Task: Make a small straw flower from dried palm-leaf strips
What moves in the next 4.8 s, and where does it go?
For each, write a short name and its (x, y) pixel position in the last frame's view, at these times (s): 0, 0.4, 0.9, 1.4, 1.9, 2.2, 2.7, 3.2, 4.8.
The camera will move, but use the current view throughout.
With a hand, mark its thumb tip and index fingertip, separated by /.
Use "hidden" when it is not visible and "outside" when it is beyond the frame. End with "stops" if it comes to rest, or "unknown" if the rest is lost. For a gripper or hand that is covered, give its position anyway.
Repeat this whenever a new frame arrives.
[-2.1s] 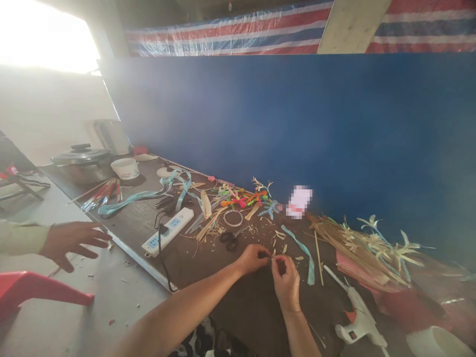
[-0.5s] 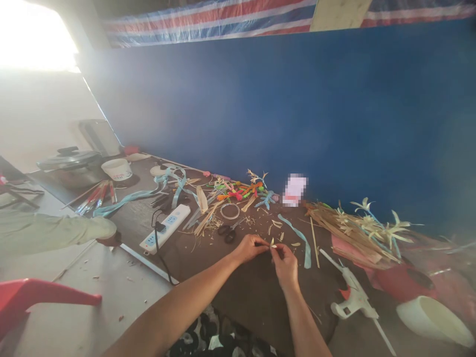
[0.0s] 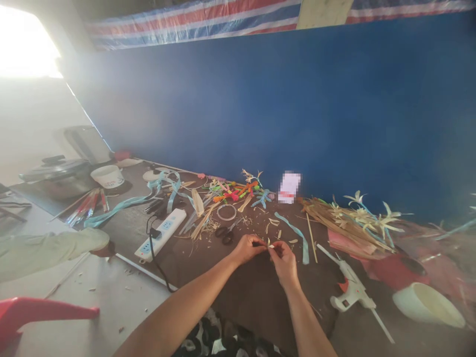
right hand: (271, 247)/(272, 247) (271, 247)/(271, 247) (271, 248)/(270, 247) (272, 247)/(269, 247) (274, 246)/(272, 246) (272, 246)/(270, 247) (271, 246)/(269, 248) (275, 245)/(273, 247) (348, 297)/(345, 298)

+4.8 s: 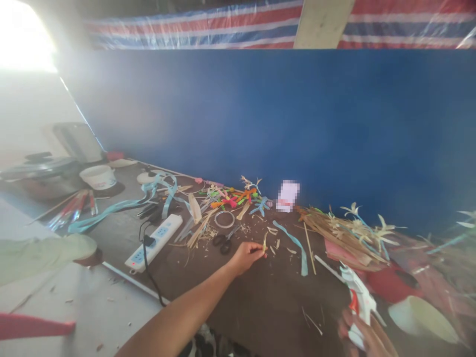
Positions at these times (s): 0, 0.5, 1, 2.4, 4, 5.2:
white hot glue gun: (359, 297) (295, 268) (294, 267) (294, 268) (352, 291) (353, 295)
right hand: (351, 312)/(347, 312) (293, 286)/(299, 278) (292, 283)/(298, 273) (291, 284)/(297, 274) (357, 300)/(354, 299) (274, 250)/(274, 249)

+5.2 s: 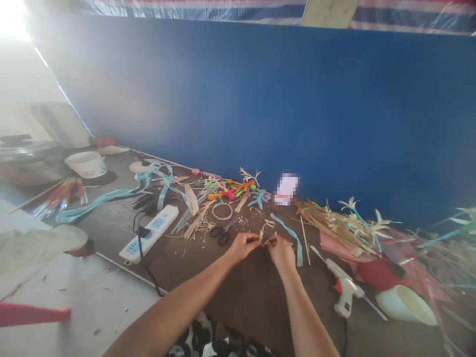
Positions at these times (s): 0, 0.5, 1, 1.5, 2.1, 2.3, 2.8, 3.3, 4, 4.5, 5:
right hand: (270, 243)/(271, 241) (270, 239)/(270, 241) (268, 240)/(266, 241) (269, 241)/(266, 241) (267, 243)/(263, 240) (267, 246)/(266, 235) (270, 250)/(270, 243) (266, 251)/(263, 250) (265, 251)/(263, 253) (282, 243)/(279, 235) (278, 239)/(275, 242)

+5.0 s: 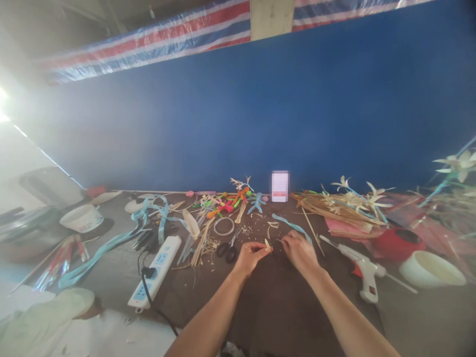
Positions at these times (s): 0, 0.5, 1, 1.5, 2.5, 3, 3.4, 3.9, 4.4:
white hot glue gun: (367, 270) (367, 270) (367, 270) (367, 270) (367, 270) (365, 268) (363, 267) (308, 261) (304, 261)
small palm-leaf petal: (281, 239) (276, 249) (274, 247) (273, 247) hidden hidden hidden hidden hidden
right hand: (285, 241)/(283, 244) (281, 246)/(278, 246) (277, 245)/(274, 245) stops

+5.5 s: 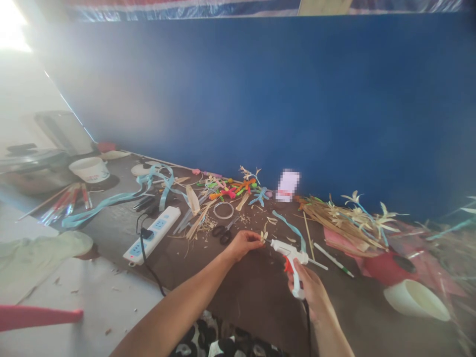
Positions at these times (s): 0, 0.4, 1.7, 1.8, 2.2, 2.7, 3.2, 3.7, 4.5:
small straw flower: (264, 236) (264, 237) (264, 237) (263, 238) (265, 240) (266, 242) stops
white hot glue gun: (292, 259) (291, 260) (345, 276) (343, 275) (348, 277) stops
right hand: (293, 262)/(289, 269) (292, 263)/(288, 270) (350, 288)/(352, 290) (342, 281)/(343, 282) (270, 245)/(267, 245) (269, 248)/(267, 249) (270, 249)/(269, 251) (270, 250)/(271, 253) (270, 250)/(267, 250)

